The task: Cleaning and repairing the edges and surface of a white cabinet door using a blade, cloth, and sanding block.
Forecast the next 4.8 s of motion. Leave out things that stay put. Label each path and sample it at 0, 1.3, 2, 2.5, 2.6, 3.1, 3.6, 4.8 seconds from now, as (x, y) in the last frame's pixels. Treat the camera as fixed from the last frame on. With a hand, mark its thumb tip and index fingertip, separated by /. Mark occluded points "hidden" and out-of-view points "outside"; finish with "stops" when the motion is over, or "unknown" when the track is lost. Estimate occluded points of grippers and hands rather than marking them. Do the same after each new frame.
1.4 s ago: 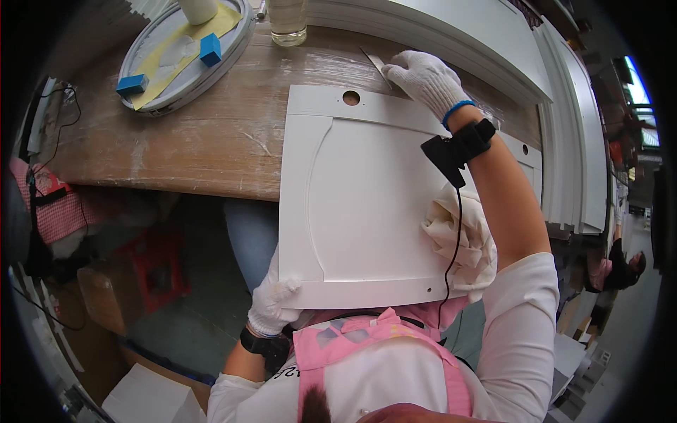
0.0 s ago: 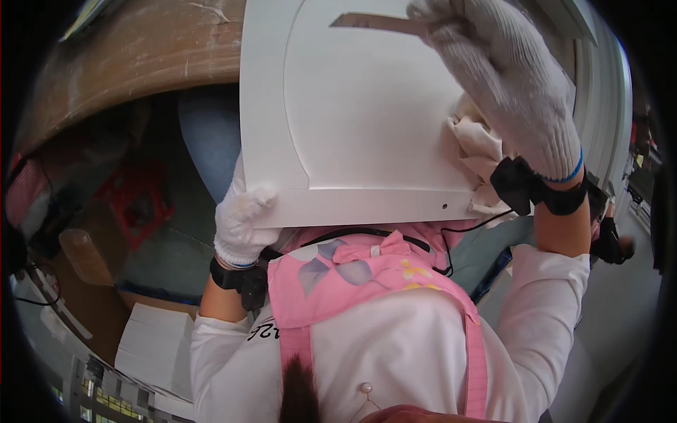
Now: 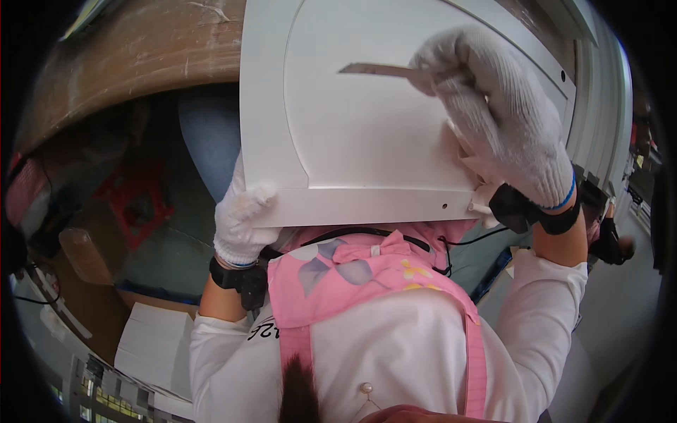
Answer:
thin metal blade: (383, 71) (379, 188) (382, 185) (379, 188) (378, 187) (378, 187) (380, 182) (379, 179)
right hand: (449, 65)/(443, 49) (413, 207)/(388, 188) (415, 210)/(395, 185) (419, 205)/(392, 182) (417, 206)/(389, 183) (415, 212)/(390, 187) (418, 203)/(390, 180) (412, 189)/(389, 173)

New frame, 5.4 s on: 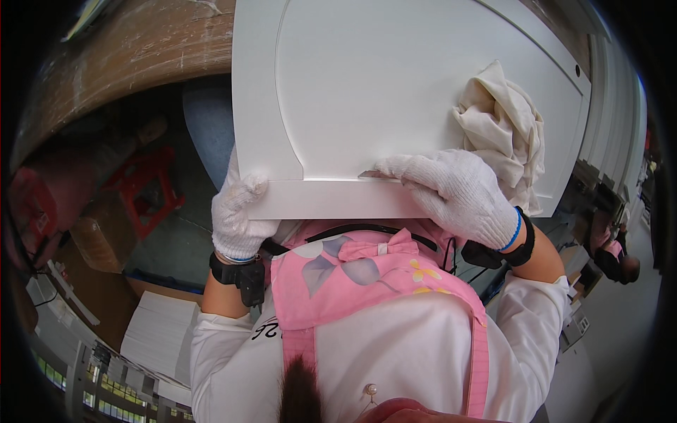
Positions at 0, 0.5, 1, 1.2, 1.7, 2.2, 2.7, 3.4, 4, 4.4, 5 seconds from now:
white cabinet door: (404, 98) (404, 98) (405, 98) (405, 98) (407, 94) (408, 93) (407, 92) (408, 93) (418, 91) (432, 89) (444, 84)
thin metal blade: (377, 174) (378, 176) (380, 177) (381, 187) (366, 166) (361, 170) (361, 174) (362, 176) (383, 170) (400, 178) outside
right hand: (415, 183)/(390, 167) (410, 184)/(387, 170) (412, 185)/(388, 171) (417, 187)/(390, 173) (405, 180)/(375, 162) (404, 183)/(371, 161) (398, 184)/(371, 169) (397, 189)/(364, 173) (415, 185)/(397, 164) (436, 195)/(416, 171) outside

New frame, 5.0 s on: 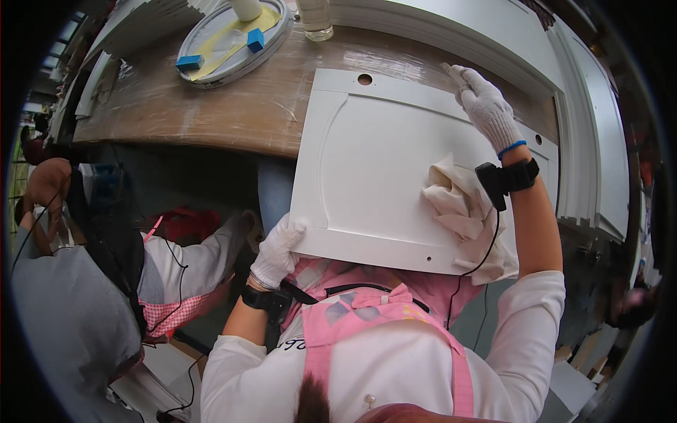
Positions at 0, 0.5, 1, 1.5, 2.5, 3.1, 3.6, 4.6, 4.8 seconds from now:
white cabinet door: (421, 176) (408, 170) (404, 162) (404, 165) (424, 189) (436, 173) (433, 181) (410, 185) (402, 165)
thin metal blade: (450, 71) (333, 110) (319, 111) (319, 138) (359, 63) (464, 85) (464, 85) hidden hidden
off-white cloth: (465, 209) (465, 209) (465, 209) (465, 209) (465, 209) (465, 240) (557, 285) (447, 62) (447, 62)
blue sanding block: (255, 39) (255, 39) (255, 39) (255, 39) (255, 39) (255, 39) (255, 39) (263, 37) (264, 23)
left hand: (298, 224)/(307, 211) (300, 230)/(320, 217) (301, 239)/(329, 224) (301, 240)/(327, 222) (278, 222)/(304, 218) (276, 213)/(289, 210) (281, 210)/(295, 205) (314, 233)/(342, 216) (314, 234)/(342, 222)
right hand: (460, 85)/(452, 70) (353, 110)/(353, 103) (346, 129)/(324, 113) (350, 151)/(323, 132) (365, 83)/(359, 75) (408, 253)/(416, 216) (580, 276)/(579, 263) (252, 49)/(276, 33) (264, 30)/(276, 17)

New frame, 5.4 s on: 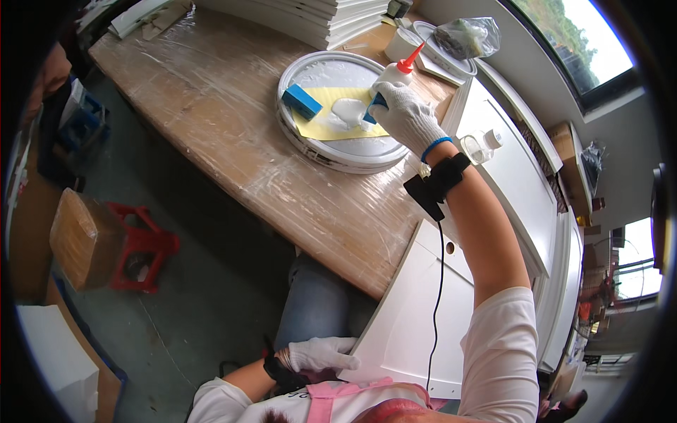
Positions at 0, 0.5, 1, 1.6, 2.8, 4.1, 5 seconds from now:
white cabinet door: (450, 323) (445, 321) (440, 319) (445, 330) (417, 307) stops
blue sanding block: (376, 108) (371, 112) (367, 117) (484, 210) (492, 395) stops
right hand: (375, 108)/(378, 94) (371, 108)/(372, 90) (371, 114)/(368, 95) (498, 213)/(480, 206) (485, 398)/(500, 393) stops

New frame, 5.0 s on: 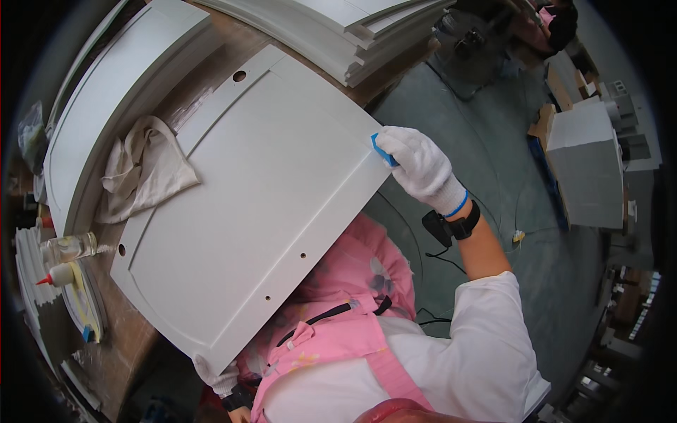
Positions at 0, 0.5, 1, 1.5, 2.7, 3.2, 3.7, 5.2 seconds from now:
white cabinet door: (251, 196) (251, 196) (253, 195) (254, 195) (254, 195) (254, 195) (251, 195) (261, 226)
blue sanding block: (383, 149) (381, 151) (379, 150) (383, 148) (404, 132) (388, 155) (434, 124) (384, 117)
left hand: (190, 355)/(204, 338) (190, 355)/(205, 338) (191, 355)/(206, 336) (191, 355)/(207, 338) (190, 355)/(209, 336) (190, 354)/(208, 337) (190, 354)/(204, 336) (205, 363)/(211, 348)
right hand: (395, 157)/(382, 138) (394, 158)/(379, 142) (393, 157)/(376, 141) (395, 158)/(380, 139) (404, 145)/(403, 121) (403, 147)/(387, 142) (451, 125)/(414, 127) (403, 99)/(372, 100)

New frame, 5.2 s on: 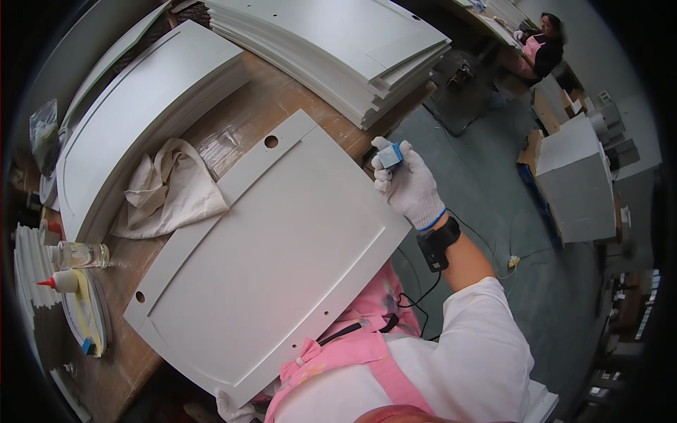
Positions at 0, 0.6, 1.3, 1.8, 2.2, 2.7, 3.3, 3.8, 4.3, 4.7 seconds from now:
white cabinet door: (270, 257) (272, 271) (280, 276) (281, 274) (281, 272) (281, 275) (280, 274) (272, 270) stops
blue sanding block: (391, 157) (291, 140) (282, 142) (281, 139) (280, 141) (287, 138) (301, 121) (300, 116) (312, 125) (308, 128)
left hand: (213, 388)/(218, 375) (222, 396)/(226, 382) (229, 398)/(232, 386) (226, 394)/(239, 380) (225, 390)/(232, 377) (225, 397)/(237, 384) (225, 398)/(237, 386) (221, 393)/(227, 378) stops
right hand: (408, 141)/(381, 141) (295, 149)/(287, 124) (289, 146)/(274, 126) (290, 144)/(273, 124) (290, 148)/(273, 129) (294, 145)/(277, 128) (299, 122)/(309, 119) (310, 113)/(296, 122) (327, 113)/(307, 124) (323, 115)/(310, 122)

